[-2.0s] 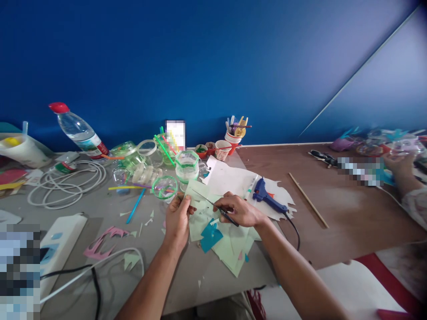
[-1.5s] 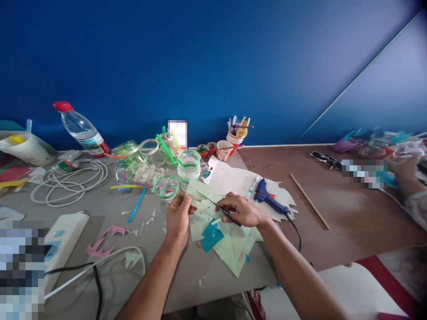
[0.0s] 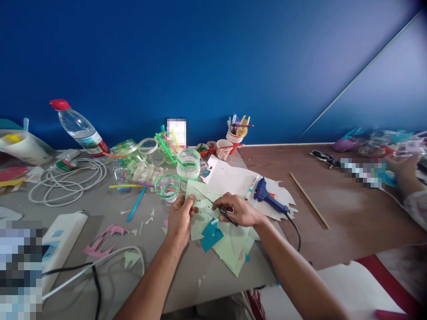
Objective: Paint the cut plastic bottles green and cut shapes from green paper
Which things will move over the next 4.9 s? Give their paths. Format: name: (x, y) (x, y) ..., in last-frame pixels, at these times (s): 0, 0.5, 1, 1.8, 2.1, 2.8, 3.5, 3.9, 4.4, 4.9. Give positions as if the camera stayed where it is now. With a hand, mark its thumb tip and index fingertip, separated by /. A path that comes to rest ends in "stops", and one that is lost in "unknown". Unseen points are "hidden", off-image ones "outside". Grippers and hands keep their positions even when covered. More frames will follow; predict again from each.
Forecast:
left hand: (197, 194)/(192, 201) (195, 194)/(192, 198) (194, 193)/(190, 197) (189, 192)/(188, 201) (188, 192)/(188, 200) (193, 194)/(191, 200) (204, 199)/(201, 208) (197, 196)/(198, 203) (199, 196)/(193, 191) (209, 202)/(208, 205)

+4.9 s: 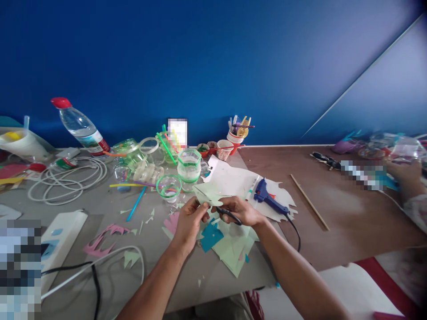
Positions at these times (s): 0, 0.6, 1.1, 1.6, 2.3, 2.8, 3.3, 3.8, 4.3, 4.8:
light green paper piece: (207, 195) (206, 198) (207, 197) (206, 195) (200, 194) (200, 194) (197, 192) stops
left hand: (210, 202)/(209, 205) (200, 198)/(198, 202) (203, 198)/(200, 206) (204, 199)/(201, 203) (206, 200)/(204, 205) (199, 197)/(201, 204) stops
right hand: (223, 219)/(213, 215) (222, 221)/(213, 219) (223, 220)/(211, 217) (222, 220)/(211, 217) (221, 219)/(211, 217) (221, 220)/(211, 215) (219, 218)/(208, 213) (216, 219)/(207, 214) (213, 219)/(206, 214) (211, 219)/(205, 214)

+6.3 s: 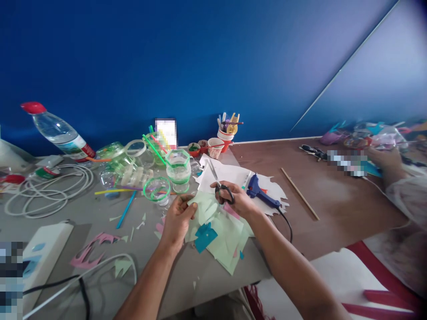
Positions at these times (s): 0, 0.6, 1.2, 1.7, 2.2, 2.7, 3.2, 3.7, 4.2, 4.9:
black-handled scissors: (218, 183) (217, 186) (216, 189) (219, 204) (218, 195) (211, 204) (210, 204) (210, 204) stops
light green paper piece: (204, 206) (207, 211) (199, 204) (195, 202) (192, 201) stops
left hand: (199, 203)/(194, 199) (203, 206)/(196, 195) (195, 200)/(194, 199) (192, 198)/(191, 197) (190, 197)/(188, 197) (192, 197)/(189, 196) (193, 198)/(191, 197) (193, 198)/(191, 197) (190, 197)/(188, 199) (190, 196)/(187, 199)
right hand: (218, 192)/(212, 188) (213, 200)/(212, 189) (217, 193)/(215, 198) (222, 207)/(216, 210) (224, 203)/(215, 202) (210, 213)/(208, 210) (207, 214)/(208, 211) (208, 214)/(208, 210) (209, 216)/(210, 212) (209, 219)/(208, 212)

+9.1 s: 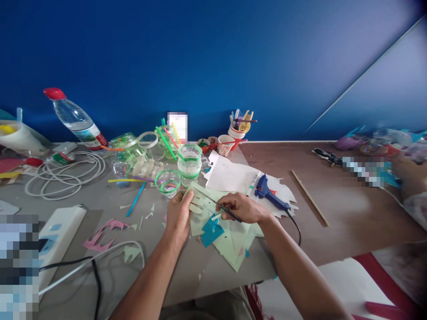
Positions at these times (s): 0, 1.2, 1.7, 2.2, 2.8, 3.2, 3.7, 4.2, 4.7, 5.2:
black-handled scissors: (222, 207) (223, 207) (224, 206) (223, 207) (225, 192) (240, 172) (236, 175) (219, 187) (217, 188) (222, 184)
light green paper piece: (199, 198) (201, 199) (202, 202) (202, 202) (200, 203) (201, 204) (206, 205) (207, 204) (203, 202) (208, 197)
left hand: (196, 190)/(192, 194) (197, 190)/(193, 194) (201, 192)/(197, 197) (203, 193)/(199, 197) (200, 192)/(196, 196) (201, 192)/(194, 195) (206, 195)/(197, 193) (207, 194)/(198, 193) (201, 191)/(194, 191) (208, 195)/(200, 197)
right hand: (218, 217)/(219, 213) (223, 216)/(220, 215) (224, 216)/(219, 213) (222, 216)/(218, 213) (229, 202)/(222, 202) (249, 167)/(235, 178) (234, 182)/(227, 179) (214, 201)/(212, 187) (210, 205)/(210, 188) (215, 196)/(215, 186)

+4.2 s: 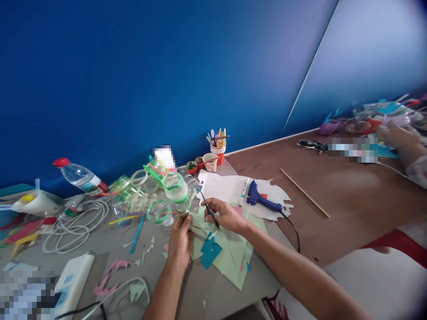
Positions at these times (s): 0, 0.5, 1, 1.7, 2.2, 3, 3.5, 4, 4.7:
black-handled scissors: (207, 205) (205, 207) (210, 202) (211, 201) (211, 201) (202, 219) (199, 225) stops
light green paper piece: (198, 225) (194, 224) (199, 218) (193, 210) (199, 216) (182, 213) (180, 215) stops
right hand: (203, 221)/(201, 207) (201, 225)/(199, 209) (205, 215)/(205, 205) (203, 219)/(203, 203) (205, 217)/(206, 204) (200, 232)/(198, 222) (196, 240)/(195, 227) stops

